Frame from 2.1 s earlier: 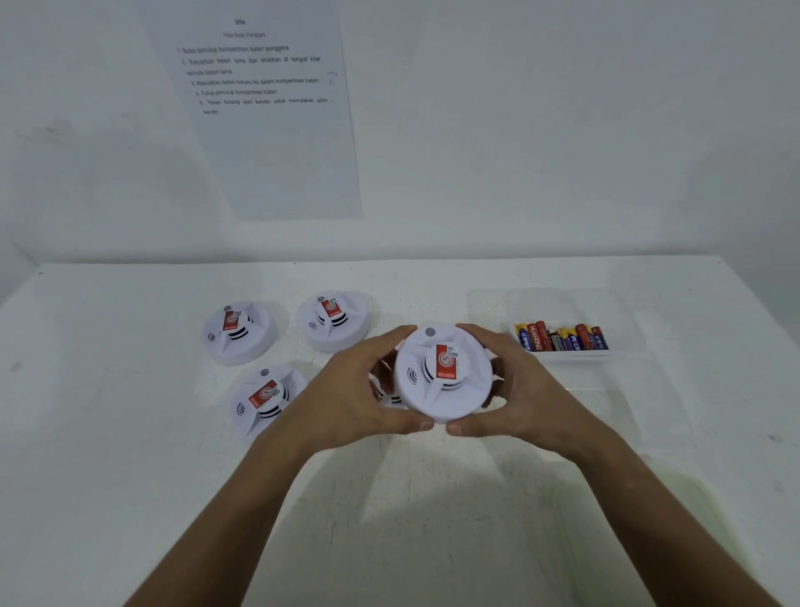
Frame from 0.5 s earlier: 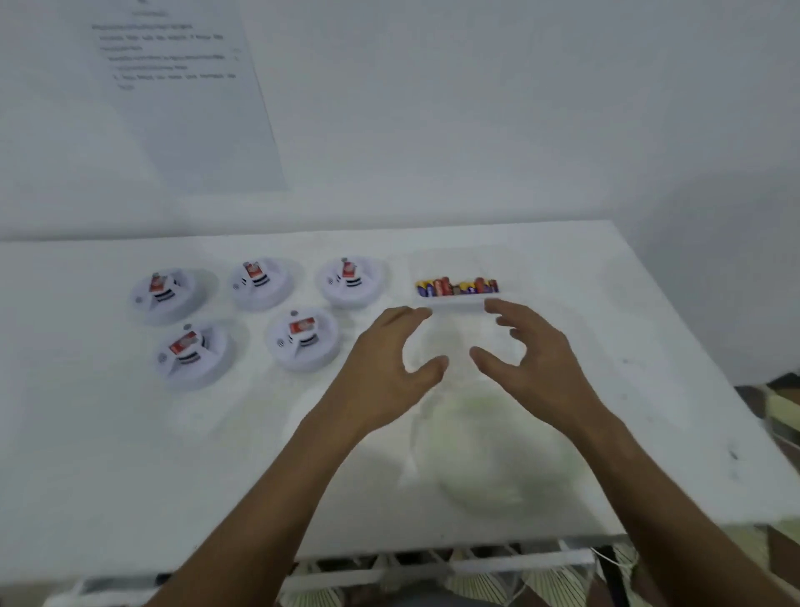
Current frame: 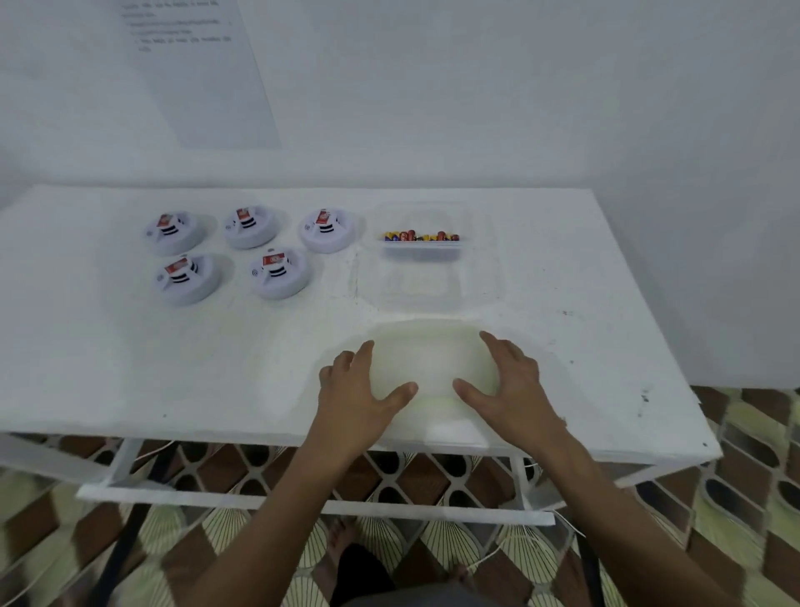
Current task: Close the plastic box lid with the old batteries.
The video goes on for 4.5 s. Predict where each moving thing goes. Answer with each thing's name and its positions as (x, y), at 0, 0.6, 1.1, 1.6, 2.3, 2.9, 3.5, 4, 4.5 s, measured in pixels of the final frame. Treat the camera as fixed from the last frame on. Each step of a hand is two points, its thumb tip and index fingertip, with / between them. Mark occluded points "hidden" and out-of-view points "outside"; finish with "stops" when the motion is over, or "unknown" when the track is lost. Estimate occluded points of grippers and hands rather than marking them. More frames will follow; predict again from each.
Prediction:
clear green-rimmed lid: (431, 365) (433, 249) (418, 201) (427, 192) stops
clear plastic box with batteries: (421, 233) (421, 233) (421, 233) (421, 233) (421, 233) (432, 218) stops
left hand: (414, 378)/(367, 337) (424, 272)/(376, 222) (415, 205)/(377, 190) (419, 199)/(388, 184) (425, 204)/(392, 192) (415, 225)/(416, 167) (415, 230)/(421, 163) (415, 232)/(422, 166) (413, 234)/(416, 175)
right hand: (453, 379)/(482, 329) (455, 277)/(494, 217) (431, 214)/(468, 175) (442, 209)/(468, 170) (443, 219)/(466, 178) (438, 223)/(447, 164) (438, 232)/(447, 169) stops

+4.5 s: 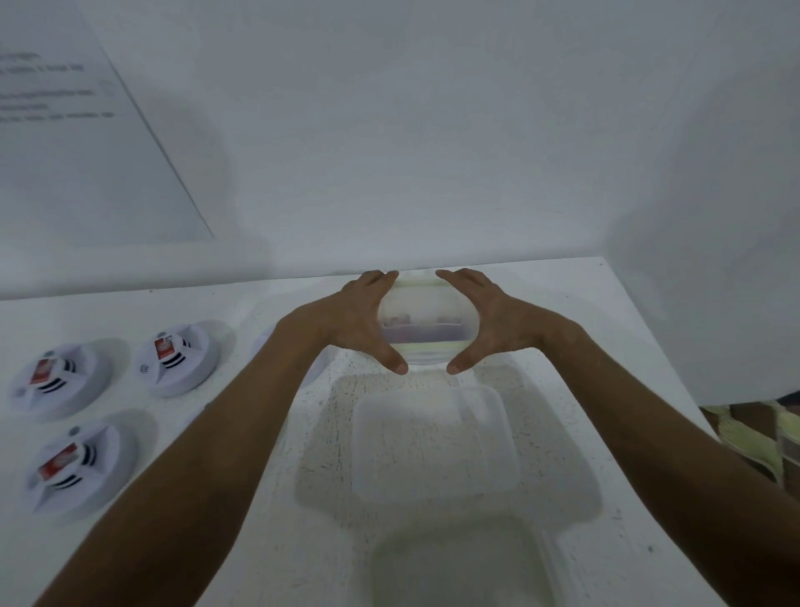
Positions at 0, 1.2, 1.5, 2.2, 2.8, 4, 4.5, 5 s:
clear green-rimmed lid: (425, 314) (424, 312) (422, 312) (419, 316) (432, 367) stops
clear green-rimmed lid: (462, 567) (462, 567) (462, 567) (462, 567) (462, 567) (434, 427) (438, 426) (441, 424)
clear plastic box with batteries: (425, 330) (425, 329) (422, 328) (420, 330) (429, 372) stops
left hand: (408, 369)/(400, 271) (410, 358)/(390, 256) (410, 333)/(358, 267) (407, 327)/(390, 286) outside/(407, 549) (432, 528)/(372, 391) (428, 537)/(398, 383) (418, 516)/(418, 381)
right hand: (444, 370)/(438, 270) (439, 358)/(454, 262) (447, 357)/(470, 274) (436, 352)/(454, 282) outside/(526, 519) (482, 521)/(496, 395) (471, 527)/(471, 376) (475, 510)/(453, 380)

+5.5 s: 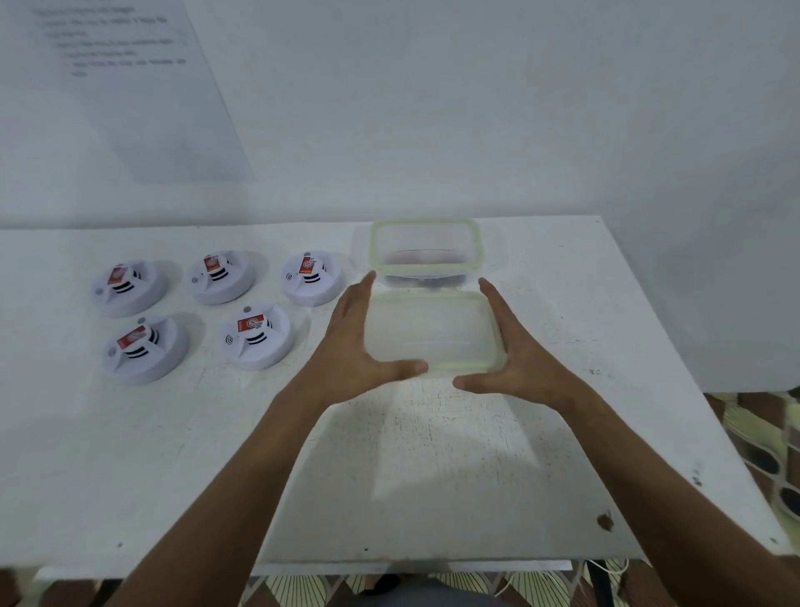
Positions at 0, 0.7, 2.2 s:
left hand: (428, 364)/(372, 270) (406, 338)/(370, 285) (406, 329)/(372, 279)
right hand: (454, 385)/(475, 282) (451, 370)/(478, 292) (453, 307)/(465, 269)

